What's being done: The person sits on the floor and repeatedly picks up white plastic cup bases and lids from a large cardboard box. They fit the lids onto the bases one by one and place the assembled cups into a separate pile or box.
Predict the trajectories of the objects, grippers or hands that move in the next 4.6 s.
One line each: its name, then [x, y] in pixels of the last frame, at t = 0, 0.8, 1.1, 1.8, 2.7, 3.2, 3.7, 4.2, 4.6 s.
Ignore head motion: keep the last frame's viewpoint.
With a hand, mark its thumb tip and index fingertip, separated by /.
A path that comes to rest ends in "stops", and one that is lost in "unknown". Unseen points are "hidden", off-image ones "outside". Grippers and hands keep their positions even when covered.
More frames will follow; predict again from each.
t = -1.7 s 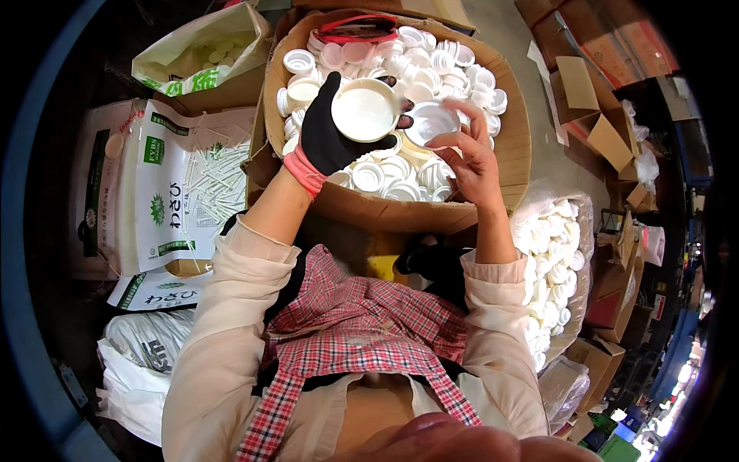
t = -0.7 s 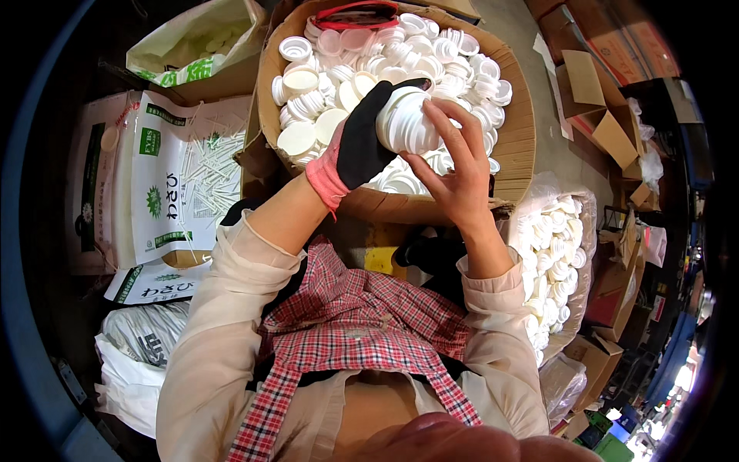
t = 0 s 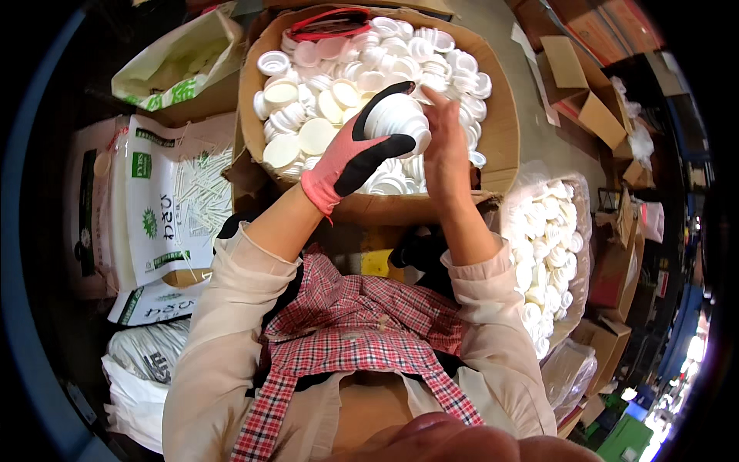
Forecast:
white ridged plastic lid: [398, 125] [550, 222] hidden hidden hidden hidden hidden hidden hidden
cream plastic cup base: hidden hidden hidden [366, 115] [366, 107] [383, 117] [382, 110] [372, 117] [382, 114]
white ridged plastic lid: hidden hidden hidden hidden [423, 114] [407, 177] [423, 122] [397, 119] [398, 119]
left hand: [411, 141]/[409, 95] [341, 90]/[355, 78] [325, 87]/[340, 75] [341, 119]/[326, 83] [381, 139]/[363, 84] [397, 130]/[407, 97] [401, 118]/[395, 83] [393, 133]/[392, 85] [395, 133]/[392, 87]
right hand: [441, 106]/[419, 91] [544, 216]/[560, 214] [536, 227]/[551, 232] [378, 111]/[377, 106] [426, 133]/[440, 105] [421, 203]/[397, 162] [412, 155]/[435, 99] [392, 149]/[415, 98] [392, 154]/[415, 100]

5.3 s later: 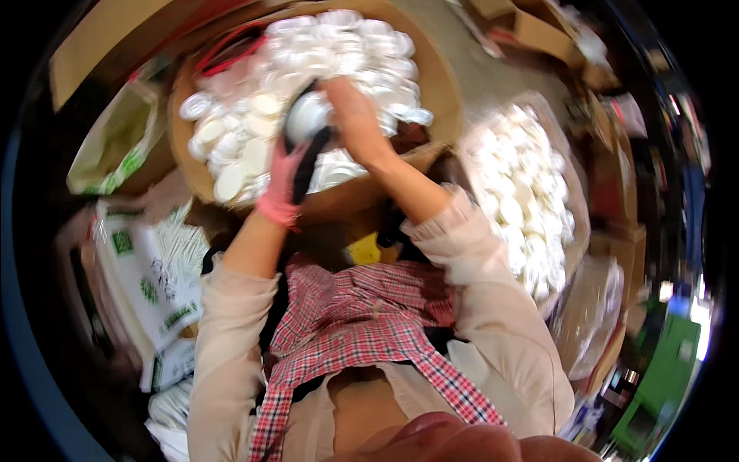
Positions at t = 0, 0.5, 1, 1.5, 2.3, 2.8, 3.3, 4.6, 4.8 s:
cream plastic cup base: hidden hidden hidden [298, 112] [222, 121] [234, 120] [226, 129] [285, 126] [281, 128]
white ridged plastic lid: hidden hidden hidden hidden hidden hidden hidden [319, 114] [300, 123]
left hand: [315, 133]/[309, 103] [247, 111]/[269, 94] [222, 111]/[234, 96] [262, 126]/[247, 108] [220, 130]/[225, 96] [266, 126]/[233, 105] [215, 138]/[238, 92] [323, 141]/[289, 91] [315, 140]/[288, 91]
right hand: [308, 105]/[315, 93] [513, 163]/[531, 168] [321, 135]/[309, 122] [307, 113]/[312, 108] [342, 85]/[328, 63] [334, 121]/[331, 115] [358, 109]/[353, 106] [319, 143]/[317, 84] [305, 151]/[300, 99]

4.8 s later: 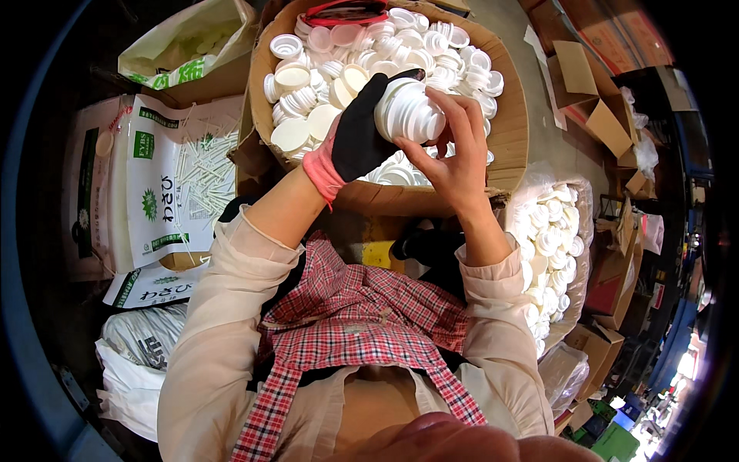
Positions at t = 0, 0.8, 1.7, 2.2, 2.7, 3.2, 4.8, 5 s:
white ridged plastic lid: [412, 113] [414, 109] [539, 249] hidden hidden hidden hidden hidden
cream plastic cup base: hidden hidden hidden [414, 124] [365, 109] [362, 89] [379, 99] [377, 96]
left hand: [416, 135]/[415, 79] [427, 125]/[428, 83] [394, 111]/[408, 90] [361, 77]/[375, 67] [361, 104]/[343, 88] [356, 93]/[372, 68] [411, 128]/[409, 80] [407, 125]/[407, 74]
right hand: [404, 141]/[428, 94] [431, 118]/[449, 81] [538, 241]/[554, 249] [463, 155]/[467, 147] [385, 102]/[388, 99] [402, 174]/[402, 161] [398, 128]/[431, 83] [394, 132]/[427, 86]

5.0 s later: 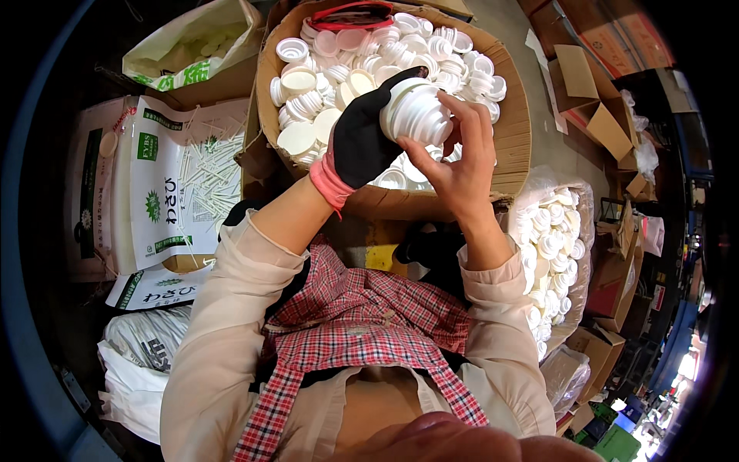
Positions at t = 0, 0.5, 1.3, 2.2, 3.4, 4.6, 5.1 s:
cream plastic cup base: [396, 107] [401, 110] [421, 99] hidden hidden hidden hidden
cream plastic cup base: hidden hidden hidden [412, 131] [388, 88] [401, 125] [406, 126]
left hand: [421, 135]/[421, 84] [415, 123]/[421, 82] [416, 127]/[416, 95] [365, 78]/[381, 72] [400, 120]/[388, 63] [429, 154]/[435, 103] [427, 149]/[427, 103]
right hand: [407, 141]/[442, 96] [410, 144]/[441, 99] [438, 109]/[435, 94] [432, 132]/[431, 120] [427, 161]/[430, 155] [430, 159]/[444, 116] [426, 153]/[435, 112]

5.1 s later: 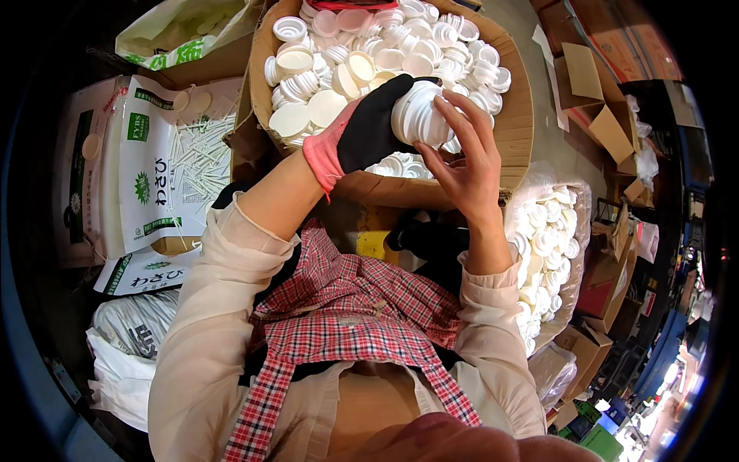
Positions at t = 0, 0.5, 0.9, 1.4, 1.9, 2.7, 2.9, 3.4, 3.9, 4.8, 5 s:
cream plastic cup base: [405, 112] [421, 116] [409, 104] [420, 102] [487, 145] hidden hidden hidden hidden hidden hidden
white ridged plastic lid: [426, 115] [439, 123] [438, 116] [442, 111] [513, 164] hidden hidden hidden hidden hidden hidden
cream plastic cup base: hidden hidden hidden hidden hidden hidden [362, 124] [345, 70] [366, 66] [399, 81] [401, 96]
white ridged plastic lid: hidden hidden hidden hidden hidden hidden hidden hidden [429, 89] [481, 106] [433, 108]
left hand: [426, 139]/[431, 90] [442, 141]/[444, 100] [430, 137]/[436, 91] [428, 119]/[426, 97] [423, 111]/[431, 97] [352, 45]/[367, 42] [349, 47]/[363, 48] [353, 76]/[359, 67] [363, 78]/[388, 49] [425, 112]/[422, 68] [416, 119]/[432, 78]
right hand: [425, 142]/[438, 100] [480, 103]/[456, 98] [482, 94]/[452, 96] [498, 94]/[451, 91] [513, 178]/[531, 162] [396, 126]/[399, 116] [366, 122]/[371, 108] [396, 124]/[400, 116] [438, 106]/[447, 111] [491, 122]/[504, 87] [429, 140]/[444, 108]

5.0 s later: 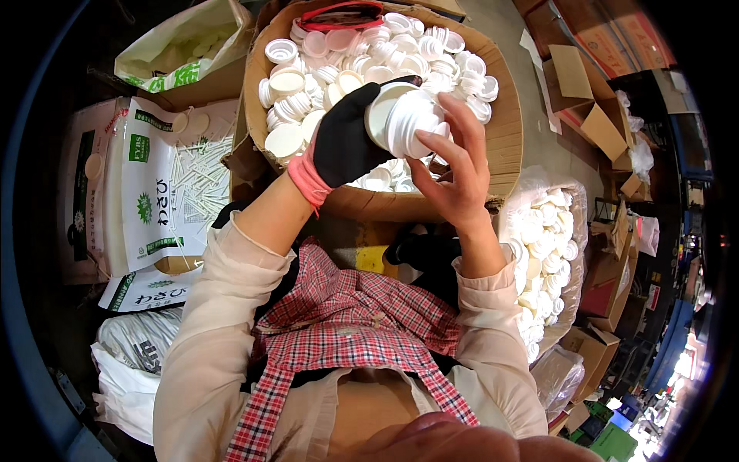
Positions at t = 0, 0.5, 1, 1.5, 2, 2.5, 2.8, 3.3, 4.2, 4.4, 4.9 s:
cream plastic cup base: [387, 114] [381, 117] [396, 120] [415, 126] hidden hidden hidden hidden hidden hidden hidden
white ridged plastic lid: [417, 125] [404, 123] [411, 123] [424, 134] [550, 266] hidden hidden hidden hidden hidden hidden
cream plastic cup base: hidden hidden hidden hidden hidden hidden [343, 100] [300, 69] [343, 77] [362, 81] [391, 99]
white ridged plastic lid: hidden hidden hidden hidden hidden hidden hidden hidden [441, 100] [457, 103] [434, 118]
left hand: [403, 136]/[415, 95] [393, 122]/[409, 85] [415, 136]/[418, 92] [409, 156]/[409, 105] [388, 102]/[402, 84] [308, 53]/[321, 40] [226, 50]/[239, 36] [289, 68]/[298, 59] [362, 84]/[374, 56] [364, 68]/[386, 59] [376, 85]/[407, 68]
right hand: [416, 156]/[426, 124] [410, 154]/[413, 123] [423, 137]/[446, 98] [459, 103]/[438, 119] [543, 258]/[556, 268] [547, 185]/[547, 183] [346, 109]/[358, 95] [347, 51]/[343, 54] [466, 107]/[446, 74] [484, 122]/[465, 81] [420, 149]/[456, 96]

